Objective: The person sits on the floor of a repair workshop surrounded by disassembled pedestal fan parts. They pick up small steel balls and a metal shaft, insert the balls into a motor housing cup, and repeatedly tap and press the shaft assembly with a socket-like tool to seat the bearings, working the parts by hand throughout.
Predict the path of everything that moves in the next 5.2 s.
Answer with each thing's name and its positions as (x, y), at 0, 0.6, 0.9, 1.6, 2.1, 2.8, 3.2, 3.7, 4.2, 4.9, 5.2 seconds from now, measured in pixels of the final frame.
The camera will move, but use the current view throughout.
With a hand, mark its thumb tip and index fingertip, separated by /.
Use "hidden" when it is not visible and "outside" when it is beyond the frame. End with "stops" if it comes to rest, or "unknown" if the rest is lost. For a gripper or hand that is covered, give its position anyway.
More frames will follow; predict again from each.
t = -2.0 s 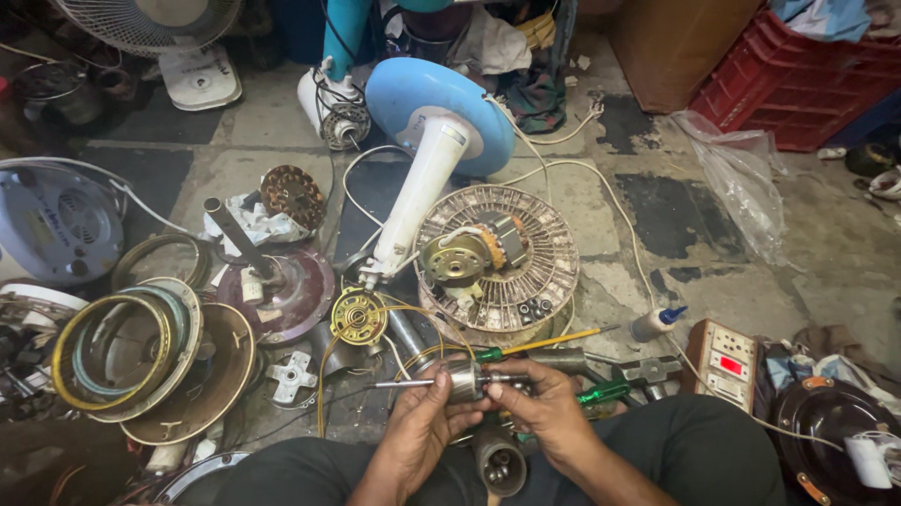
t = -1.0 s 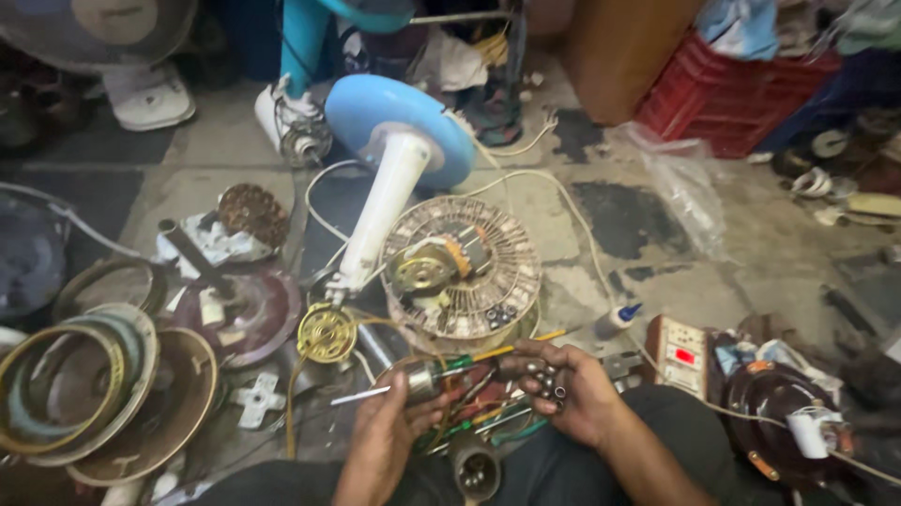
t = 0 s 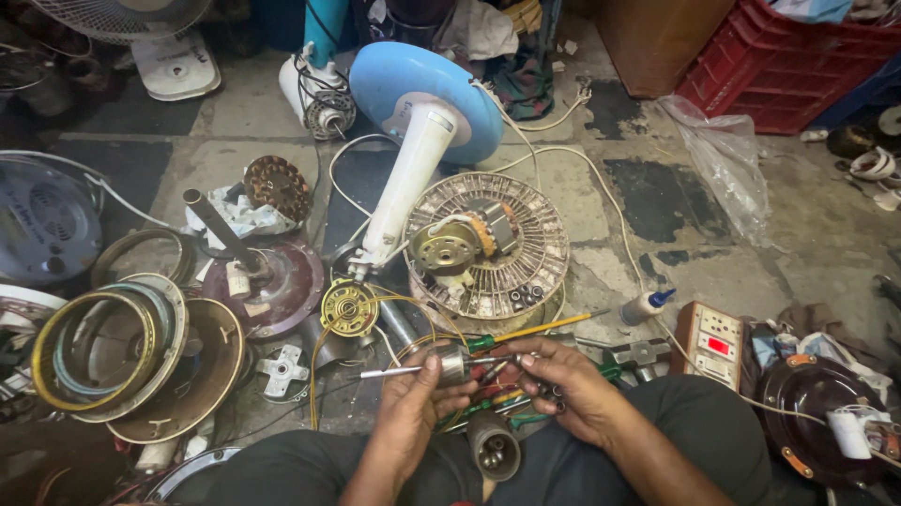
metal fan rotor with shaft: (449, 367) (468, 375) (459, 372) (459, 373) (458, 372) (439, 380) (454, 383) (447, 380) (462, 383) (449, 384) (449, 379)
handful of small metal bushings: (548, 391) hidden hidden hidden hidden hidden hidden hidden (521, 381) (638, 322) (688, 296)
left hand: (433, 359)/(454, 353) (447, 368)/(465, 357) (438, 364)/(461, 353) (437, 365)/(461, 356) (438, 365)/(461, 357) (457, 386)/(424, 361) (469, 400)/(447, 362) (464, 394)/(443, 358) (477, 409)/(459, 360) (473, 392)/(444, 355) (471, 388)/(447, 351)
right hand: (527, 360)/(509, 347) (496, 381)/(487, 371) (490, 380)/(484, 362) (493, 382)/(487, 364) (494, 378)/(485, 364) (526, 363)/(518, 352) (548, 342)/(540, 331) (540, 356)/(533, 342) (488, 386)/(490, 374) (562, 338)/(557, 329) (701, 259)/(685, 265)

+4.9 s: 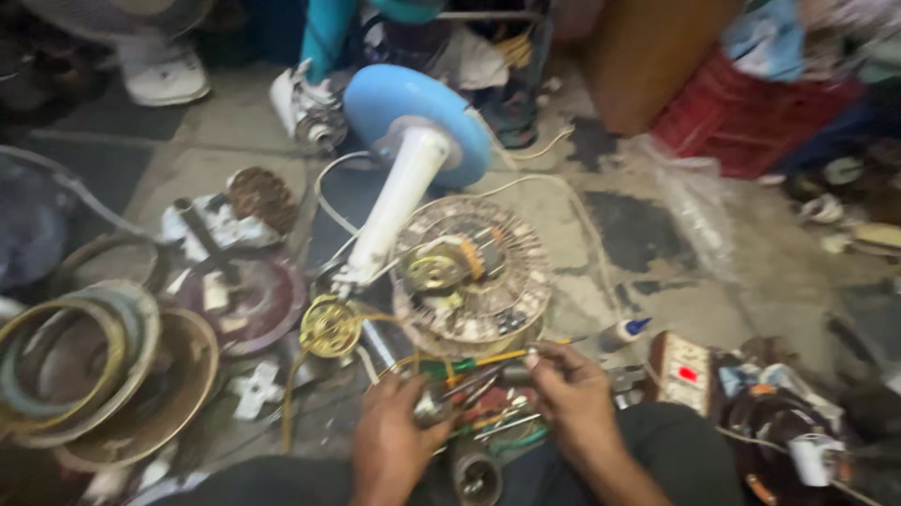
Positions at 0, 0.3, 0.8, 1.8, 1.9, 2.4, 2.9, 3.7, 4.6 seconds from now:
handful of small metal bushings: (614, 349) (660, 326) (566, 393) (551, 394) (543, 392) hidden hidden hidden hidden
left hand: (454, 416)/(426, 378) (451, 413)/(428, 374) (455, 407)/(421, 373) (452, 414)/(422, 372) (453, 415)/(422, 373) (448, 422)/(426, 375) (441, 427)/(427, 374) (437, 435)/(431, 381) (444, 420)/(421, 379)
right hand: (542, 364)/(537, 354) (673, 291)/(658, 296) (567, 360)/(544, 349) (539, 357)/(527, 356) (531, 357)/(519, 358) (520, 365)/(508, 354) (500, 383)/(491, 381) (491, 379)/(488, 392) (477, 381)/(471, 376)

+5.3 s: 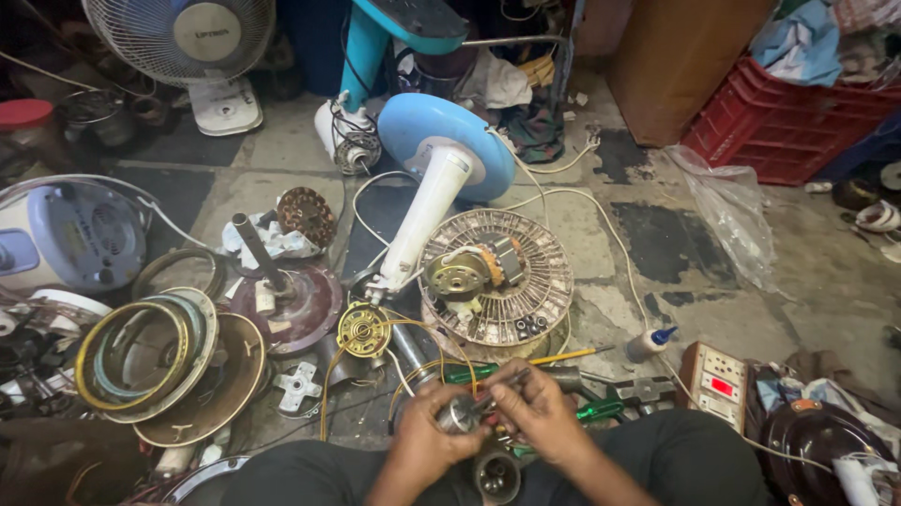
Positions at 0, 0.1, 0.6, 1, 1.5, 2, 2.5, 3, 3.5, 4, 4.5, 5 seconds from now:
metal fan rotor with shaft: (459, 413) (457, 404) (465, 400) (422, 373) (423, 379) (449, 386) (450, 384) (375, 375) (411, 379) (415, 385) (424, 382) (456, 392)
handful of small metal bushings: hidden hidden hidden (646, 377) hidden hidden hidden hidden (567, 391) (566, 411) (547, 434) hidden
left hand: (483, 439)/(471, 395) (468, 428)/(454, 383) (475, 426)/(465, 371) (452, 376)/(433, 354) (424, 371)/(433, 356) (456, 387)/(457, 366) (450, 381)/(455, 363) (378, 359)/(382, 354) (414, 367)/(414, 363) (419, 375)/(419, 368) (426, 373)/(435, 364) (469, 399)/(462, 372)
right hand: (495, 390)/(491, 387) (505, 383)/(501, 384) (520, 395)/(512, 387) (639, 332)/(628, 326) (500, 398)/(496, 381) (486, 386)/(476, 414) (480, 401)/(477, 391) (519, 358)/(523, 345) (574, 361)/(547, 361) (557, 383)/(525, 375) (519, 398)/(504, 387) (503, 411)/(498, 395)

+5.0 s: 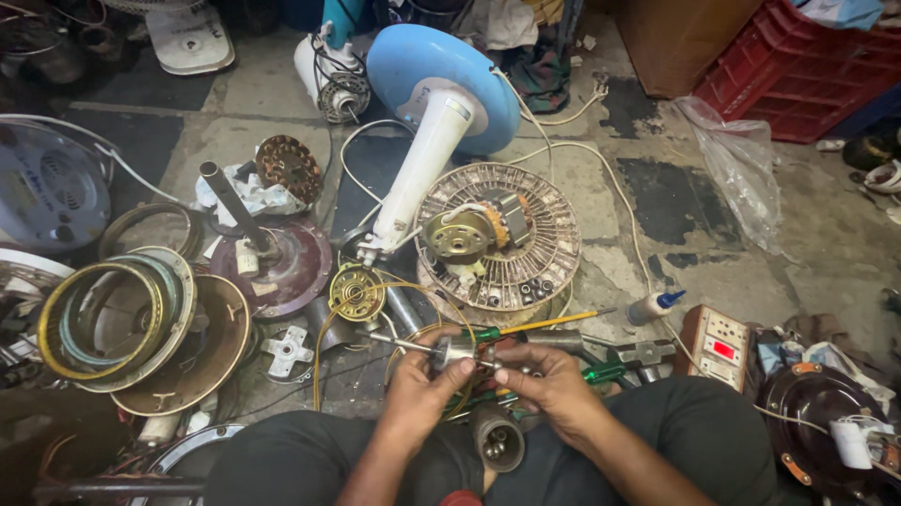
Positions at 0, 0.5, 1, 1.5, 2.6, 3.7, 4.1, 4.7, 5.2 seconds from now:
metal fan rotor with shaft: (453, 354) (465, 360) (457, 358) (459, 358) (432, 355) (463, 355) (465, 355) (427, 343) (435, 345)
handful of small metal bushings: hidden hidden hidden hidden (543, 401) hidden hidden hidden (606, 319)
left hand: (468, 362)/(460, 334) (479, 373)/(471, 338) (445, 359)/(465, 335) (447, 359)/(465, 334) (407, 333)/(438, 338) (455, 351)/(464, 330) (458, 348)/(467, 329) (420, 332)/(442, 322) (427, 335)/(445, 324)
right hand: (502, 373)/(497, 357) (500, 371)/(494, 374) (483, 374)/(482, 349) (487, 373)/(484, 349) (528, 375)/(517, 364) (494, 371)/(490, 361) (495, 367)/(490, 360) (546, 335)/(543, 333) (590, 292)/(583, 283)

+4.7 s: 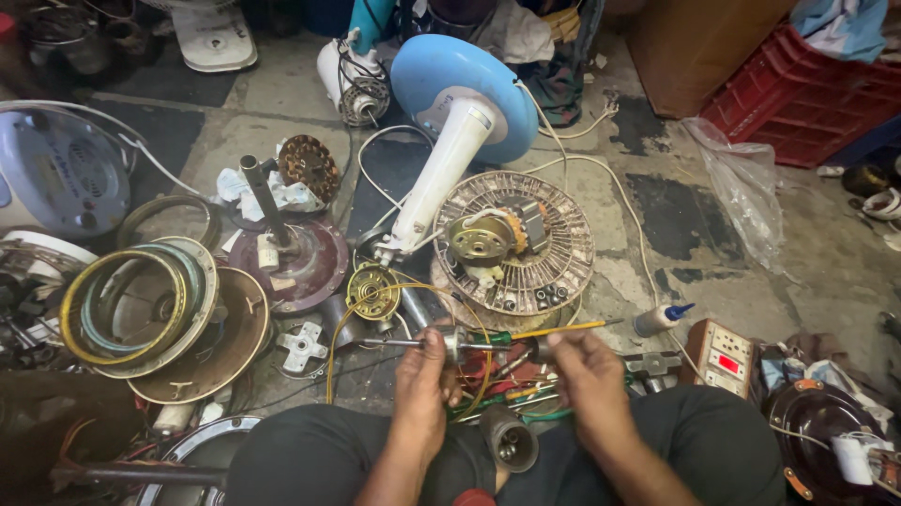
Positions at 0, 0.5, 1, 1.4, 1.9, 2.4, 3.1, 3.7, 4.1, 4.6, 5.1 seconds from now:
metal fan rotor with shaft: (441, 344) (448, 348) (451, 348) (450, 348) (463, 350) stops
handful of small metal bushings: hidden (613, 330) (563, 384) hidden hidden hidden hidden hidden hidden hidden hidden
left hand: (435, 334)/(455, 325) (441, 337)/(458, 328) (447, 339)/(458, 329) (447, 338)/(456, 323) (463, 344)/(467, 325) (474, 353)/(474, 328) (421, 337)/(463, 354) stops
right hand: (556, 342)/(553, 340) (599, 302)/(591, 294) (554, 340)/(541, 337) (528, 364)/(522, 349) (517, 368)/(512, 352) (512, 351)/(501, 372) (487, 372)/(489, 344) stops

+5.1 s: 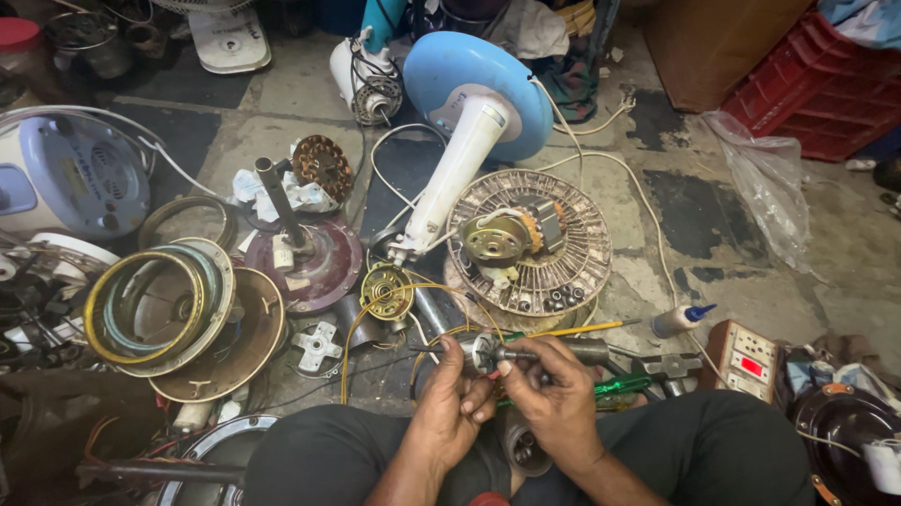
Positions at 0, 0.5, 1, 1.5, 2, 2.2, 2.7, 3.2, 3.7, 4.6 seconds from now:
metal fan rotor with shaft: (480, 351) (480, 351) (450, 348) (460, 349) (463, 348) (466, 351) stops
handful of small metal bushings: hidden hidden hidden hidden (621, 331) (586, 354) (566, 358) (565, 391) hidden hidden
left hand: (442, 339)/(483, 352) (443, 338)/(481, 353) (424, 331)/(444, 360) (438, 333)/(453, 359) (441, 334)/(458, 360) (443, 334)/(462, 363) (442, 335)/(470, 349) (449, 333)/(473, 354) (456, 334)/(475, 334) (434, 336)/(483, 350)
right hand: (504, 370)/(510, 346) (505, 371)/(510, 348) (578, 346)/(579, 327) (593, 292)/(599, 283) (627, 312)/(604, 303) (608, 347)/(568, 324) (587, 343)/(543, 329) (553, 356)/(536, 339) (536, 370)/(529, 346) (492, 374)/(501, 344)

